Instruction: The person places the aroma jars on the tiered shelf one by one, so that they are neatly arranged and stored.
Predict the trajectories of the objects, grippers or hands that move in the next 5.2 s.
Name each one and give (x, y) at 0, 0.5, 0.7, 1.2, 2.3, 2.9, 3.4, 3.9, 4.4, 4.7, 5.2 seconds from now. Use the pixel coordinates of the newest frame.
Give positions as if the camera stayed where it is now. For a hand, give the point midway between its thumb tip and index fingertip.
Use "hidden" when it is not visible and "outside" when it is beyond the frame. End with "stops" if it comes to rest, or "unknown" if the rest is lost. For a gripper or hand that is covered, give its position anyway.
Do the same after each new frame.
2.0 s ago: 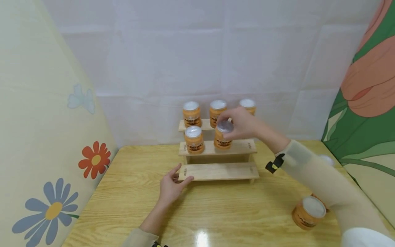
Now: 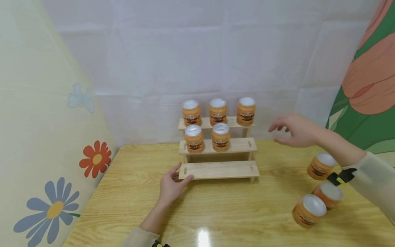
orange aroma jar with silver top: (309, 211) (309, 211) (309, 211) (309, 211) (304, 195) (292, 153) (264, 135) (252, 134) (250, 135) stops

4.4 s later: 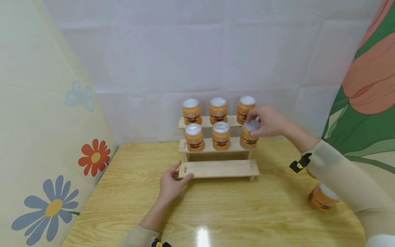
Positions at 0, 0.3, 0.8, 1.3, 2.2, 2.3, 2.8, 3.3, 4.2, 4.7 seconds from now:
orange aroma jar with silver top: (319, 165) (319, 165) (319, 165) (319, 165) (319, 165) (319, 165) (319, 165) (319, 165) (315, 162) (307, 148)
right hand: (236, 129) (236, 129) (236, 130) (236, 130) (272, 127) (276, 129) (294, 138) (299, 149) (301, 157) (290, 144)

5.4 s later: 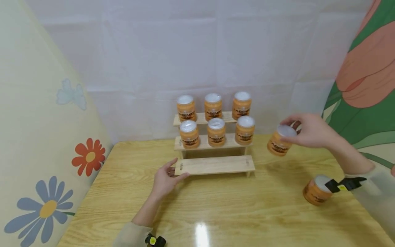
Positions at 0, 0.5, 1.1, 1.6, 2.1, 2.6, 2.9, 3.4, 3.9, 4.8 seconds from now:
orange aroma jar with silver top: (281, 141) (265, 138) (238, 143) (211, 151) (194, 157) (189, 161) stops
right hand: (265, 133) (249, 130) (222, 136) (195, 147) (178, 154) (172, 158) (172, 159) (174, 156) (212, 147) (288, 159)

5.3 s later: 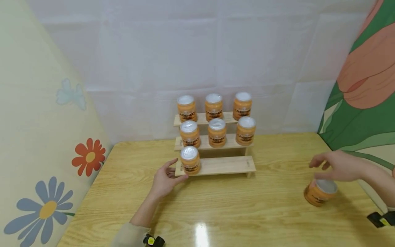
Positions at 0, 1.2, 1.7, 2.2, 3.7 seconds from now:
orange aroma jar with silver top: (320, 191) (305, 179) (275, 164) (250, 153) (219, 161)
right hand: (295, 172) (288, 171) (259, 156) (235, 145) (202, 155)

